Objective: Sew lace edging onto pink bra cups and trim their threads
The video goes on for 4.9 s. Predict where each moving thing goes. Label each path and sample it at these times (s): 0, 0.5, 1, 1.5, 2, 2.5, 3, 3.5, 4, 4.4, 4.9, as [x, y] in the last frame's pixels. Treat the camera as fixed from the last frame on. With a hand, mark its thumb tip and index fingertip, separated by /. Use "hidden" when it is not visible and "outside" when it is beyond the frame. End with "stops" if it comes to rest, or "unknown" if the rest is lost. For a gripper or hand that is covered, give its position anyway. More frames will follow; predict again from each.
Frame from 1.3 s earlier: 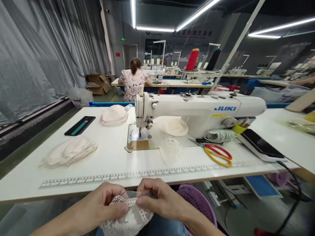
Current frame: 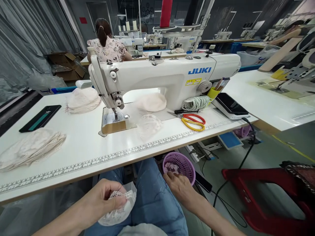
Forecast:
pale lace and mesh cup piece: [120, 205] [119, 216] [122, 210] [122, 218] [126, 221] [125, 225] [127, 224] [120, 226] [120, 154] [119, 122] [117, 123]
left hand: [132, 200]/[122, 210] [137, 207]/[122, 216] [133, 205]/[131, 211] [131, 208]/[118, 220] [127, 217]/[115, 228] [122, 218]/[113, 233] [122, 223]/[114, 227] [118, 228]/[108, 225] unknown
right hand: [171, 180]/[162, 183] [131, 204]/[128, 208] [162, 179]/[160, 186] [131, 220]/[132, 213] [130, 220]/[131, 217] [126, 227]/[126, 222] [124, 220]/[128, 220] [121, 221]/[124, 217] [124, 178]/[128, 172] [123, 127]/[128, 126] [119, 129]/[122, 124]

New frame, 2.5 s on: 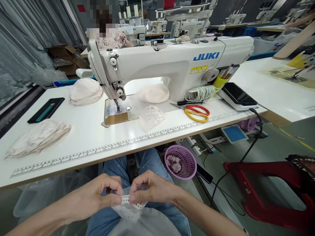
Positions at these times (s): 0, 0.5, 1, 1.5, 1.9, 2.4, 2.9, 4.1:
pale lace and mesh cup piece: [129, 205] [131, 204] [124, 205] [123, 141] [123, 113] [120, 115] [123, 109] [122, 103]
left hand: [126, 199]/[119, 211] [127, 203]/[120, 206] [122, 206]/[113, 204] unknown
right hand: [130, 205]/[130, 203] [128, 200]/[132, 201] [125, 200]/[128, 198] [128, 163]/[131, 159] [126, 117]/[131, 116] [122, 121]/[125, 116] [128, 107]/[127, 108] [119, 118]/[121, 111]

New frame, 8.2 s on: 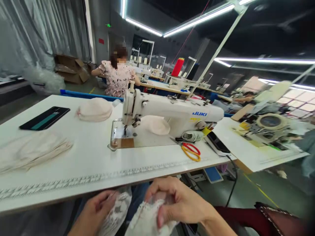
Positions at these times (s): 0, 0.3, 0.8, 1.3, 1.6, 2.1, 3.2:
pale lace and mesh cup piece: [148, 220] outside outside outside outside outside outside
pale lace and mesh cup piece: [116, 212] outside outside outside outside outside outside
left hand: [122, 199]/[124, 197] [126, 222]/[133, 211] [119, 231]/[127, 220] [123, 230]/[128, 224] outside outside outside
right hand: [154, 226]/[147, 203] [134, 226]/[133, 223] [127, 228]/[129, 228] outside outside outside outside

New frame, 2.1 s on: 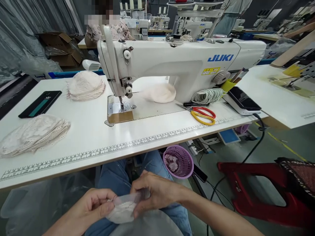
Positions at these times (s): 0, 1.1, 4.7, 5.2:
pale lace and mesh cup piece: [125, 208] [124, 213] [118, 209] [126, 219]
pale lace and mesh cup piece: [122, 212] [123, 217] [118, 216] [126, 225]
left hand: [118, 200]/[120, 211] [121, 208]/[118, 219] unknown
right hand: [132, 220]/[134, 205] [139, 223]/[137, 212] [148, 203]/[134, 192] [141, 202]/[122, 193]

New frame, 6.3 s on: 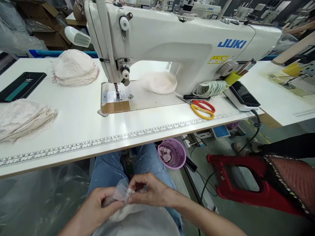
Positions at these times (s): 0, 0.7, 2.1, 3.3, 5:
pale lace and mesh cup piece: [122, 200] [122, 211] [123, 204] [126, 200] [119, 162]
pale lace and mesh cup piece: [121, 206] [121, 217] [119, 212] [120, 207] [74, 181]
left hand: [125, 199]/[119, 211] [130, 206]/[117, 218] [122, 198]/[108, 213] [125, 204]/[115, 213] unknown
right hand: [126, 207]/[129, 197] [126, 201]/[129, 200] [127, 203]/[127, 188] [127, 191]/[131, 194] [94, 143]/[89, 154]

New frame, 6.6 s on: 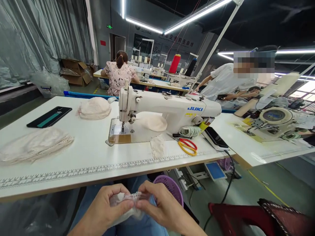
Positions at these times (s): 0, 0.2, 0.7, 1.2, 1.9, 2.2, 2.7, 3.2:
pale lace and mesh cup piece: [127, 206] [130, 216] [135, 221] [136, 221] [133, 222] [134, 223] [129, 221] [122, 215]
left hand: [138, 200]/[128, 207] [141, 206]/[131, 214] [140, 212]/[132, 222] [142, 209]/[133, 221] [138, 212]/[132, 223] [139, 217]/[133, 228] [134, 213]/[127, 223] [129, 203]/[124, 216]
right hand: [135, 205]/[137, 199] [132, 205]/[132, 203] [159, 190]/[161, 198] [138, 224]/[135, 200] [165, 195]/[163, 200] [148, 217]/[141, 197] [134, 217]/[136, 217] [128, 208]/[132, 211]

